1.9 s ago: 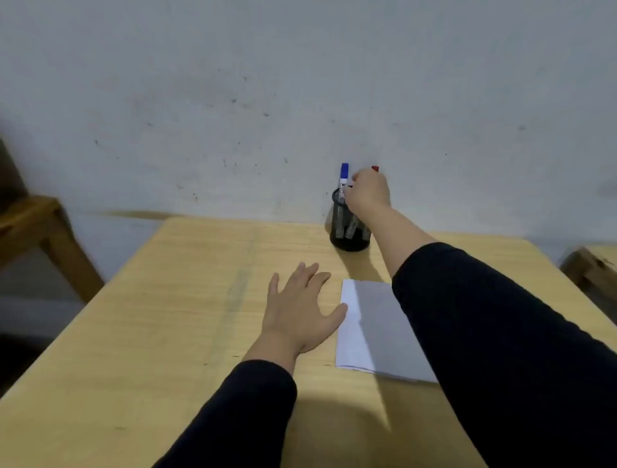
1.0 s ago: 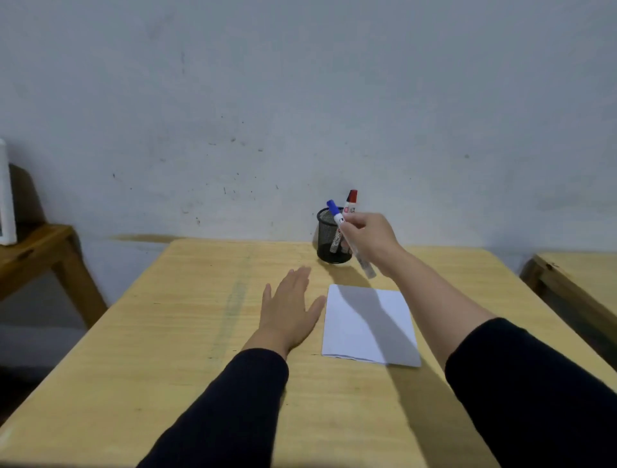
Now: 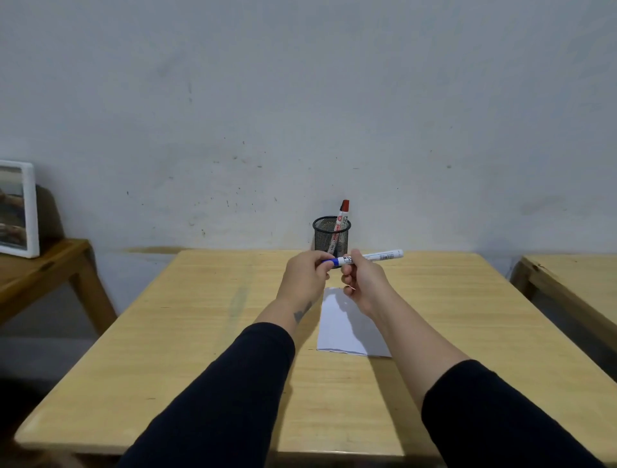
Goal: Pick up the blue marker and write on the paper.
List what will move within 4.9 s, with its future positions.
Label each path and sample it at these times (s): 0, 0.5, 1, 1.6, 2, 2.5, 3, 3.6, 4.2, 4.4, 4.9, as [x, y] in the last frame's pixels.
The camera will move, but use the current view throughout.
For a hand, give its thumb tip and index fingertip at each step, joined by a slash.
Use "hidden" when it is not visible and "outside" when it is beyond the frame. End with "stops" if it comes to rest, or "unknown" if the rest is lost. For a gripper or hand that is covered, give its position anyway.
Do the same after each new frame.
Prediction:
blue marker: [366, 258] [383, 258] [366, 261] [353, 265] [350, 266] [353, 265] [359, 265] [379, 230] [370, 237] [349, 234] [334, 232]
blue marker cap: [333, 262] [316, 280] [307, 289] [309, 290] [309, 290] [309, 290] [308, 285] [328, 246] [333, 253] [316, 251] [323, 230]
left hand: [327, 261]/[334, 260] [314, 279]/[310, 288] [311, 284]/[299, 277] [323, 296]/[294, 274] [322, 297]/[294, 275] [322, 297]/[293, 274] [310, 280]/[312, 276] [325, 246]/[325, 241] [336, 254]/[340, 252] [318, 252]/[322, 251] [317, 255]/[308, 245]
right hand: [352, 253]/[345, 263] [368, 260]/[362, 267] [345, 261]/[341, 264] [333, 260]/[333, 275] [334, 265]/[334, 279] [338, 266]/[335, 277] [346, 256]/[335, 273] [364, 226]/[354, 238] [353, 237]/[347, 249] [339, 223]/[334, 257] [340, 236]/[337, 231]

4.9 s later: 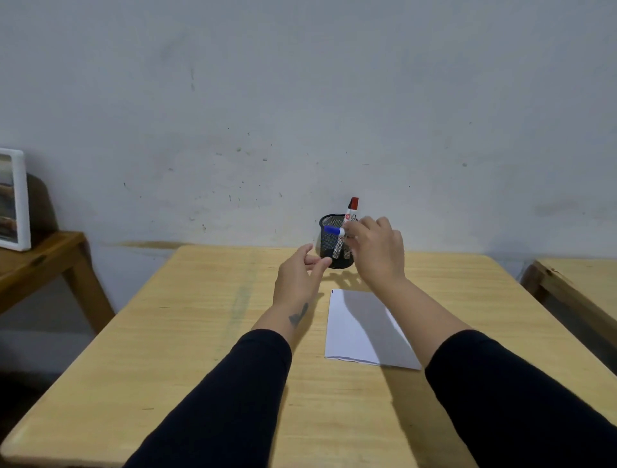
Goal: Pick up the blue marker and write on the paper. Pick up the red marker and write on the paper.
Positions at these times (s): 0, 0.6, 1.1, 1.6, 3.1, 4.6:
blue marker: [345, 233] [326, 218] [328, 227] stops
red marker: [353, 215] [353, 215] [341, 220] [348, 200] [385, 250] [358, 262]
blue marker cap: [332, 230] [326, 199] stops
red marker cap: [354, 203] [354, 203] [353, 200] [358, 182] [345, 260] [318, 297]
left hand: [326, 256]/[315, 245] [332, 302]/[307, 274] [332, 304]/[308, 274] [333, 305]/[308, 275] [344, 256]/[349, 256] [335, 303]/[319, 280]
right hand: [350, 236]/[347, 230] [326, 217]/[329, 217] [350, 200]/[356, 194] [352, 191]/[355, 194] [367, 240]/[356, 255] [338, 261]/[336, 277]

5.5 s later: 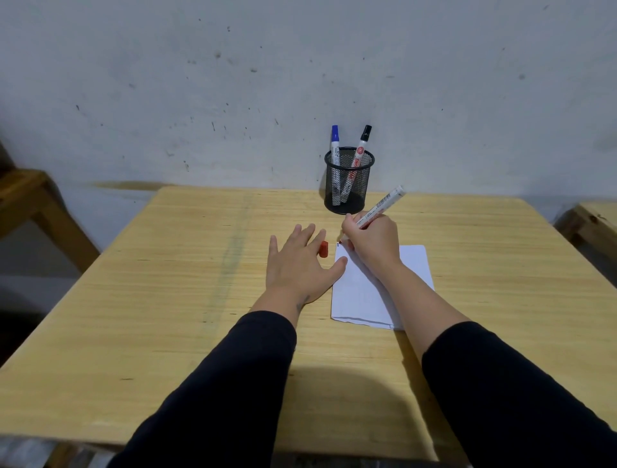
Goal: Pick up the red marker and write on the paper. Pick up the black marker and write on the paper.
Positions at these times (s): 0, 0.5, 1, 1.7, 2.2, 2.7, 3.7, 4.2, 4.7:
red marker: [374, 212] [385, 211] [399, 205] [428, 172] [418, 185] [352, 198] [362, 163] stops
black marker: [356, 163] [356, 163] [356, 163] [356, 163] [356, 163] [356, 163] [359, 158] [360, 156] [370, 83]
red marker cap: [323, 249] [323, 249] [320, 245] [358, 195] [361, 207] [330, 198] [365, 132] stops
black marker cap: [366, 132] [366, 132] [366, 132] [366, 132] [366, 132] [366, 132] [366, 132] [366, 132] [380, 42]
left hand: [343, 255]/[323, 225] [345, 256]/[322, 225] [327, 245]/[327, 239] [365, 197]/[363, 189] [365, 203]/[363, 200] [332, 194]/[334, 193] [345, 256]/[314, 222] stops
right hand: [349, 215]/[346, 230] [356, 211]/[352, 228] [382, 195]/[368, 215] [399, 164]/[379, 190] [385, 181]/[373, 203] [359, 201]/[353, 196] [364, 149]/[366, 153] [360, 145]/[361, 150] [373, 58]/[374, 58]

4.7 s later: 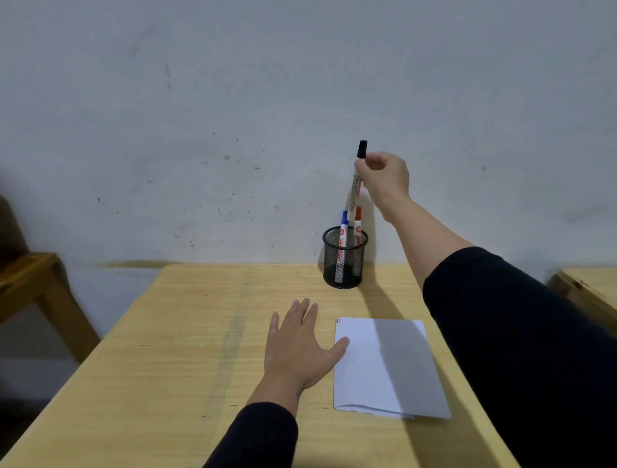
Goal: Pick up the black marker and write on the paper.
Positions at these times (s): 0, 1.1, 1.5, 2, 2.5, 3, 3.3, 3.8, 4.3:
black marker: [357, 181] [369, 252] [386, 280] [375, 278] [391, 261] [391, 294] [381, 296] [376, 294] [376, 293]
black marker cap: [362, 149] [330, 251] [348, 291] [341, 290] [314, 311] [324, 326] stops
left hand: [345, 335]/[313, 298] [332, 252]/[340, 254] [349, 288]/[353, 288] [341, 283]/[346, 290] [312, 312]/[313, 317] [342, 320]/[319, 308] [347, 338]/[316, 303] stops
right hand: [358, 161]/[359, 160] [384, 263]/[383, 258] [379, 269]/[374, 280] [371, 267]/[362, 275] [384, 255]/[377, 258] [367, 278]/[372, 284] [348, 286]/[348, 302] [353, 290]/[355, 308] [351, 293]/[356, 310]

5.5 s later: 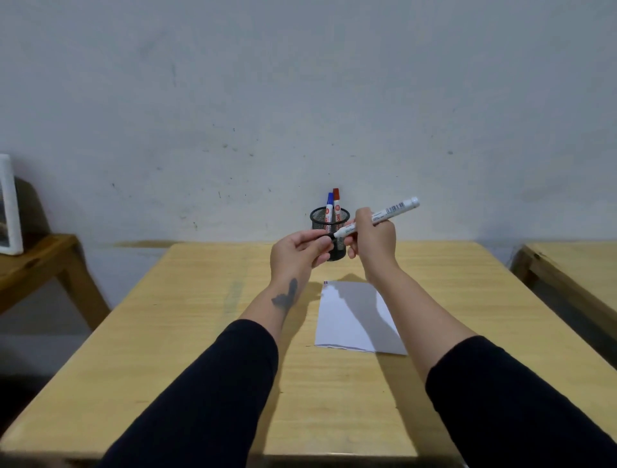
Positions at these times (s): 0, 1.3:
black marker: [376, 218] [349, 174]
black marker cap: [328, 239] [357, 149]
left hand: [328, 241]/[327, 233] [331, 308]/[304, 274]
right hand: [361, 213]/[347, 227] [349, 169]/[352, 160]

